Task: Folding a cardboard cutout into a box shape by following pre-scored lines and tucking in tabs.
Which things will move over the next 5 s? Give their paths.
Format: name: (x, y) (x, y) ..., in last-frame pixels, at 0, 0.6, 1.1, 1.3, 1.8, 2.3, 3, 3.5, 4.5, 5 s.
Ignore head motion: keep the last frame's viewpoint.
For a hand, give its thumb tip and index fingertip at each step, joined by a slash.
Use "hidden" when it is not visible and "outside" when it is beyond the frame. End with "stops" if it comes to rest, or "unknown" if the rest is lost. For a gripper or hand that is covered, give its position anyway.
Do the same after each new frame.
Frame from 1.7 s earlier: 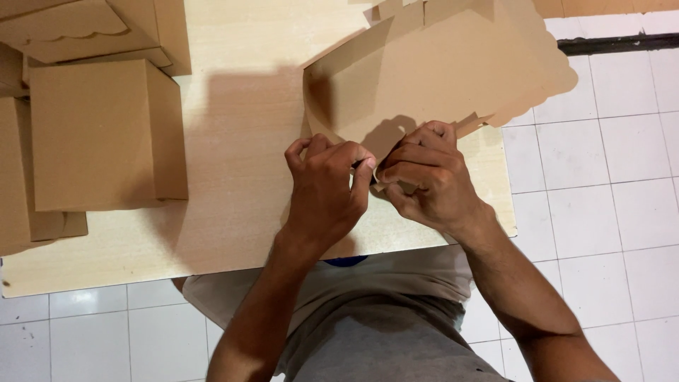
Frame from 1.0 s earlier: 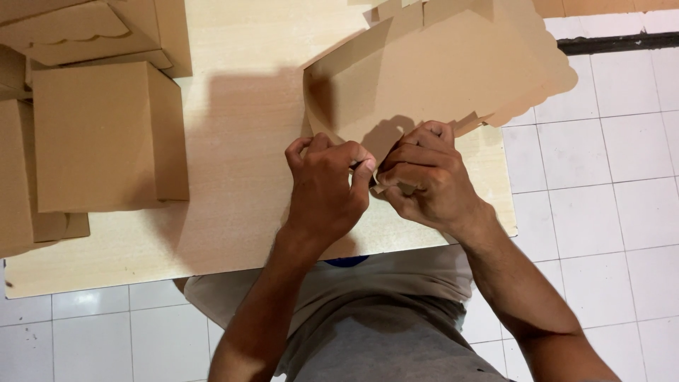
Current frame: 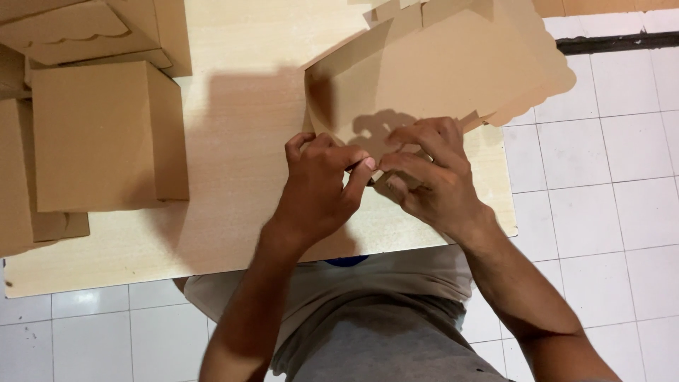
brown cardboard box cutout with scalloped edges: (435, 76) (439, 80) (439, 79) (441, 79) (437, 79) (432, 77) (429, 75) (385, 60) (397, 69) (420, 87)
left hand: (365, 164)/(365, 180) (372, 168)/(374, 155) (370, 169)/(370, 146) (366, 158)/(369, 137) (367, 183)/(349, 175) (357, 173)/(340, 173) (349, 159)/(387, 151) (352, 151)/(363, 152) (364, 144)/(389, 120) (380, 143)/(398, 148)
right hand: (379, 165)/(381, 172) (369, 181)/(373, 182) (365, 181)/(380, 182) (366, 175)/(375, 179) (365, 164)/(352, 167) (355, 170)/(353, 165) (471, 129)/(462, 124) (369, 134)/(376, 134) (393, 140)/(385, 129) (583, 169)/(574, 114)

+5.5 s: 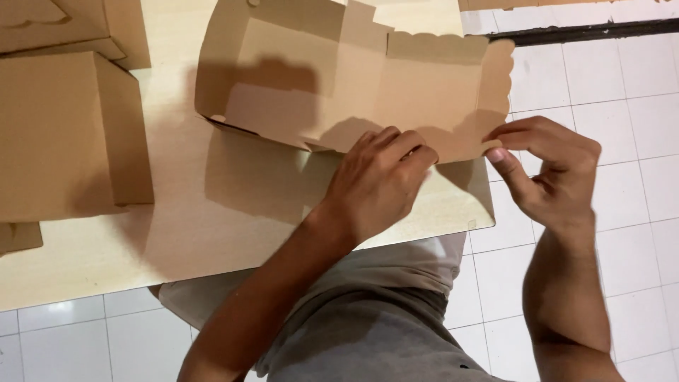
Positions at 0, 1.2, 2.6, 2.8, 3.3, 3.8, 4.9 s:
brown cardboard box cutout with scalloped edges: (359, 85) (335, 78) (317, 82) (311, 95) (311, 97) (309, 95) (309, 113)
left hand: (418, 175)/(429, 163) (435, 142)/(431, 146) (426, 156)/(416, 158) (428, 147)/(420, 152) (421, 147)/(401, 156) (413, 145)/(397, 159) (427, 168)/(425, 164)
right hand: (492, 145)/(490, 148) (437, 167)/(432, 168) (433, 151)/(436, 169) (436, 152)/(437, 172) (435, 159)/(434, 162) (430, 166)/(426, 159) (448, 140)/(454, 158)

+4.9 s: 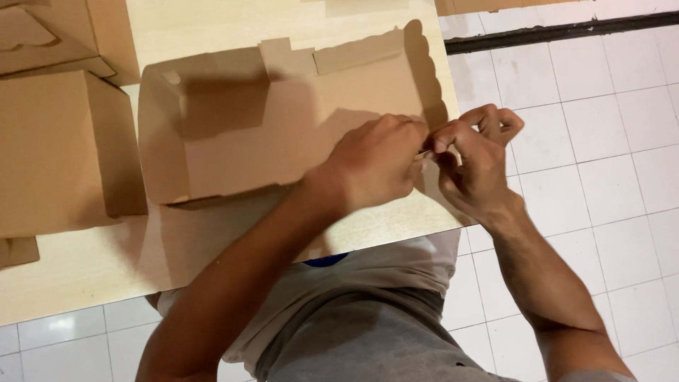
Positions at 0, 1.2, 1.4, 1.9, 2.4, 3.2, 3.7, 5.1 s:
brown cardboard box cutout with scalloped edges: (295, 119) (345, 125) (396, 130) (392, 105) (391, 96) (385, 96) (383, 100) (400, 89)
left hand: (412, 168)/(411, 163) (208, 204)/(227, 190) (238, 199)/(229, 177) (310, 214)/(306, 218) (318, 217)/(310, 212) (310, 213)/(302, 219) (311, 204)/(297, 211) (324, 183)/(324, 185)
right hand: (431, 140)/(438, 157) (398, 208)/(394, 208) (367, 217)/(364, 212) (328, 200)/(335, 194) (329, 189)/(331, 198) (347, 195)/(335, 209) (342, 202)/(336, 213) (336, 184)/(339, 195)

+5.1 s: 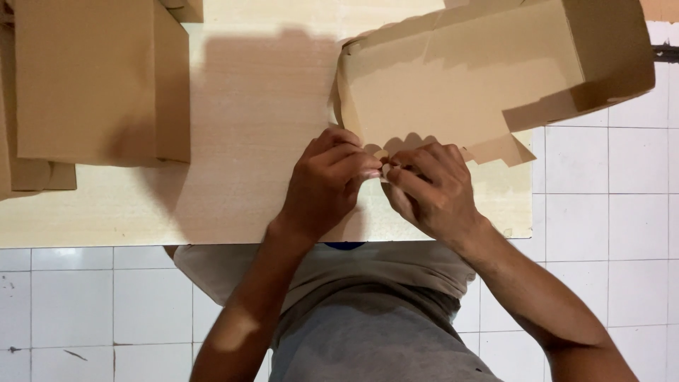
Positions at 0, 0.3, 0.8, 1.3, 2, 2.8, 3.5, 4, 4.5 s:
brown cardboard box cutout with scalloped edges: (488, 80) (486, 77) (484, 82) (486, 80) (482, 76) (471, 78) (457, 55) (459, 58) (428, 44)
left hand: (376, 166)/(376, 169) (376, 163)/(377, 165) (381, 166)/(381, 164) (379, 165)/(384, 153) (381, 170)/(386, 170) (364, 174)/(373, 152) (351, 148)/(353, 126) (339, 139)/(344, 121) (334, 145)/(336, 136)
right hand: (391, 170)/(391, 182) (396, 169)/(396, 186) (393, 169)/(394, 184) (392, 168)/(395, 185) (385, 174)/(390, 186) (377, 185)/(384, 195) (355, 160)/(351, 153) (346, 147)/(344, 146) (345, 148)/(350, 168)

